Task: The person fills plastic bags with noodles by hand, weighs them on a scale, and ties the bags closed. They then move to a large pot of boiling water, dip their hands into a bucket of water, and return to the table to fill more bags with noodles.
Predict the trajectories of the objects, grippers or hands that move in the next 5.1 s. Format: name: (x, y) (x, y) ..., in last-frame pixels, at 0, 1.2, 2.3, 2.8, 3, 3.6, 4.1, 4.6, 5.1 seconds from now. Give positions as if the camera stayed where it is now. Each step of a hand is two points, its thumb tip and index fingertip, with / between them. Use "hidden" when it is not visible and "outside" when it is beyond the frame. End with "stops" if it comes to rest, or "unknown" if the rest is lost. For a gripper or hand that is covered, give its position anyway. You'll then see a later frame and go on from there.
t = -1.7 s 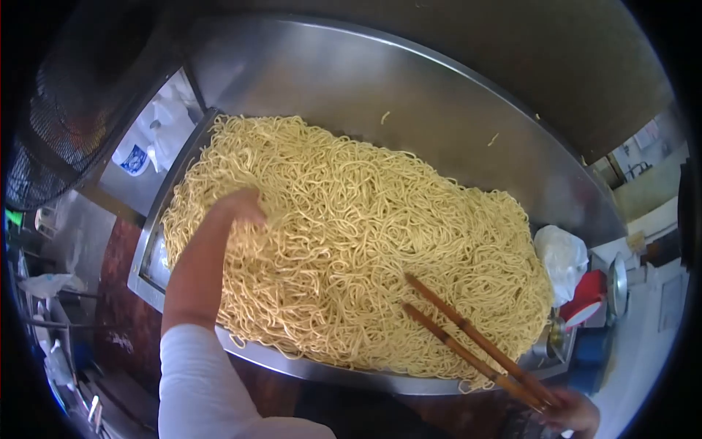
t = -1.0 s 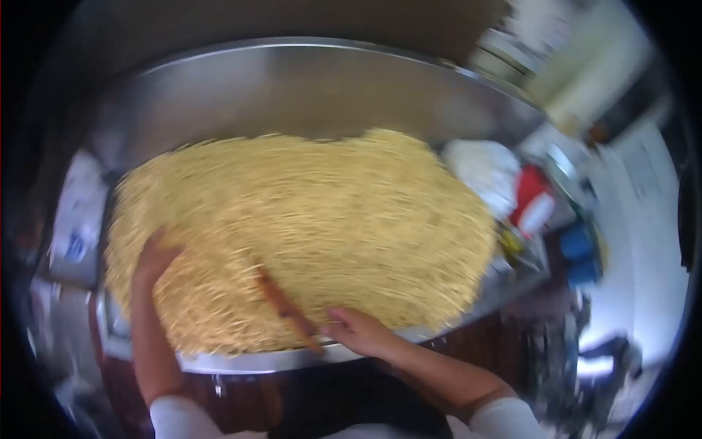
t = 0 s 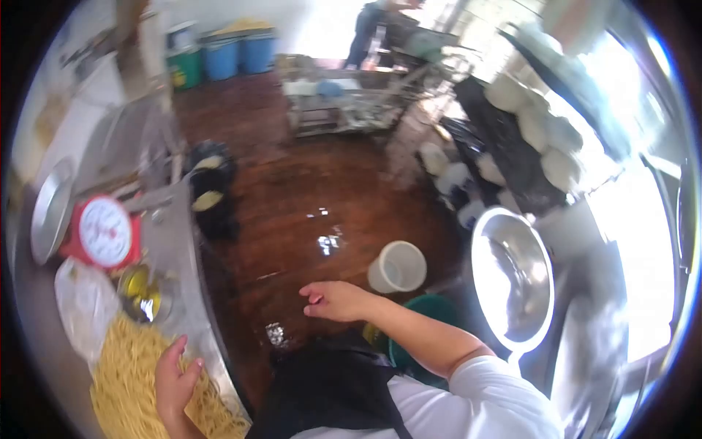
left hand: (199, 365)/(183, 338) (464, 373)/(477, 366) (464, 354)/(477, 340) (456, 353)/(466, 337) (464, 375)/(471, 358) (461, 375)/(469, 361) (471, 393)/(479, 379) outside unknown
right hand: (309, 309)/(307, 290) outside (514, 395)/(530, 386) (507, 387)/(515, 376) (510, 398)/(516, 386) (503, 404)/(509, 394) (499, 434)/(504, 425) outside outside

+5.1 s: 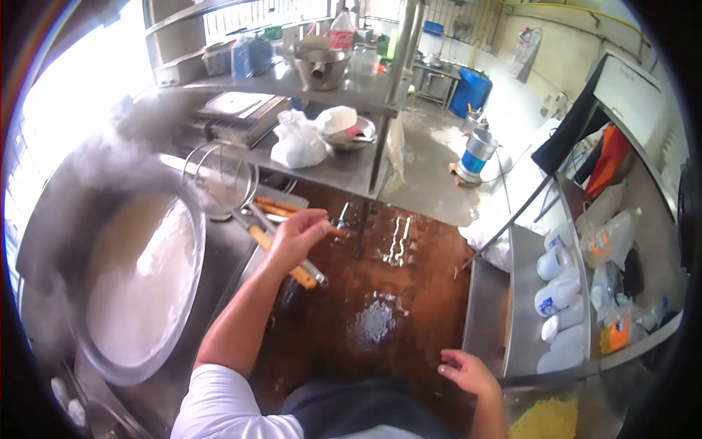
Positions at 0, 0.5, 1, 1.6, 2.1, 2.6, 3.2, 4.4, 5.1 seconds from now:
white bundle of plastic bags: (298, 142) (298, 142) (299, 159) (321, 164) (327, 169) (324, 171) (326, 160) (335, 160) (335, 160)
clear plastic bag: hidden hidden hidden hidden hidden hidden (349, 162) (464, 248) (506, 307)
left hand: (325, 225)/(322, 215) (320, 128)/(313, 133) (302, 128)/(293, 125) (351, 170)/(352, 168) (332, 170)/(320, 158) (331, 175)/(319, 168) (321, 157)/(320, 158) (467, 242)/(474, 265) (502, 329)/(501, 334)
right hand: (439, 368)/(443, 352) (463, 283)/(464, 277) (443, 286)/(449, 287) (410, 224)/(410, 224) (346, 170)/(355, 163) (336, 164)/(339, 163) (361, 150)/(363, 149) (494, 279)/(495, 281) (513, 341)/(506, 341)

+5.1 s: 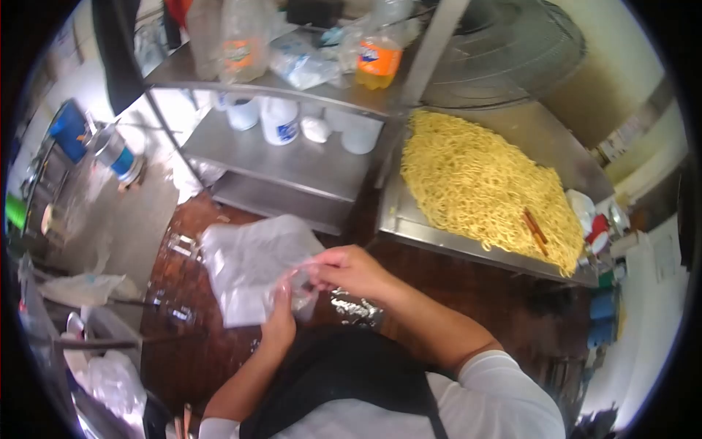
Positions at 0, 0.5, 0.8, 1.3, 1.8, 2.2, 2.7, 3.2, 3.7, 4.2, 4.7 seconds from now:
pair of long wooden chopsticks: (535, 230) (535, 230) (535, 230) (535, 230) (535, 230) (531, 227) (592, 245) (566, 239) stops
clear plastic bag: (259, 269) (244, 288) (292, 295) (480, 261) (506, 251) (515, 221) (541, 233) (570, 233) (549, 223) (551, 214) (540, 239)
heap of yellow noodles: (488, 189) (488, 189) (488, 189) (488, 189) (488, 189) (488, 189) (488, 189) (488, 189) (488, 189) (488, 189) (472, 188)
left hand: (290, 286)/(297, 268) (238, 272)/(247, 266) (281, 297)/(293, 280) (484, 259)/(503, 259) (493, 244)/(492, 242) (504, 190)/(504, 193) (532, 205)/(532, 207) (563, 212)/(560, 212) (519, 213)/(515, 210) (514, 188)/(517, 187) (519, 218)/(527, 221)
right hand: (310, 269)/(308, 272) (368, 293)/(358, 288) (390, 300)/(397, 290) (483, 276)/(499, 248) (528, 235)/(519, 241) (534, 234)/(535, 225) (608, 266)/(606, 259) (580, 217)/(576, 208) (586, 192)/(584, 192) (581, 180)/(580, 180) (503, 178)/(497, 156)

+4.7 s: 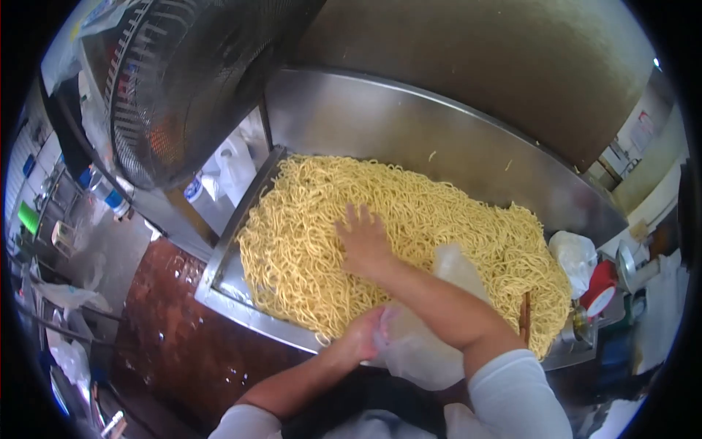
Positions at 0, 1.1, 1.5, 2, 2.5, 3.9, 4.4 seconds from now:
clear plastic bag: (426, 342) (425, 323) (400, 331) (428, 296) (356, 316) (338, 315) (328, 313)
heap of yellow noodles: (389, 244) (367, 248) (381, 248) (380, 213) (410, 241) (412, 246) (414, 256)
left hand: (387, 307)/(401, 313) (361, 306)/(378, 308) (358, 305)/(377, 308) (359, 267)/(375, 270) (336, 242)/(341, 243) (323, 236)/(329, 236) (306, 241)/(309, 252)
right hand: (355, 247)/(346, 212) (394, 231)/(393, 205) (363, 214)/(365, 185) (401, 84)/(397, 73) (362, 302)/(355, 298) (337, 326)/(323, 321) (341, 291)/(331, 275)

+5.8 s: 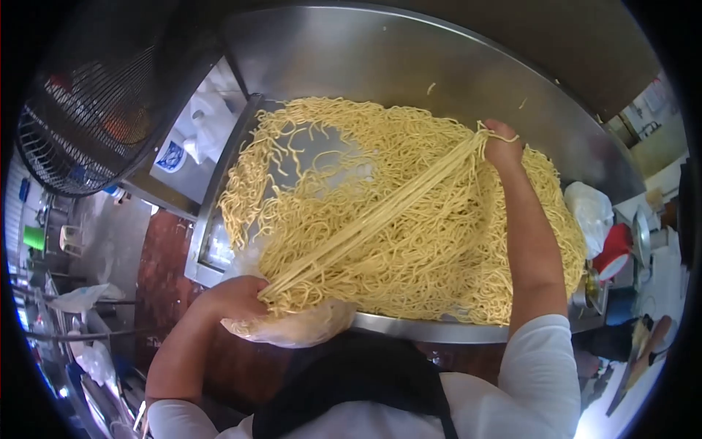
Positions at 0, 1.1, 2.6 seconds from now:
clear plastic bag: (291, 313) (196, 288) (46, 208)
heap of yellow noodles: (406, 219) (294, 219) (294, 219)
left hand: (264, 307)/(273, 298) (213, 278)/(212, 252) (71, 223)/(76, 216)
right hand: (484, 131)/(484, 116) (290, 235)/(288, 207) (73, 221)/(79, 215)

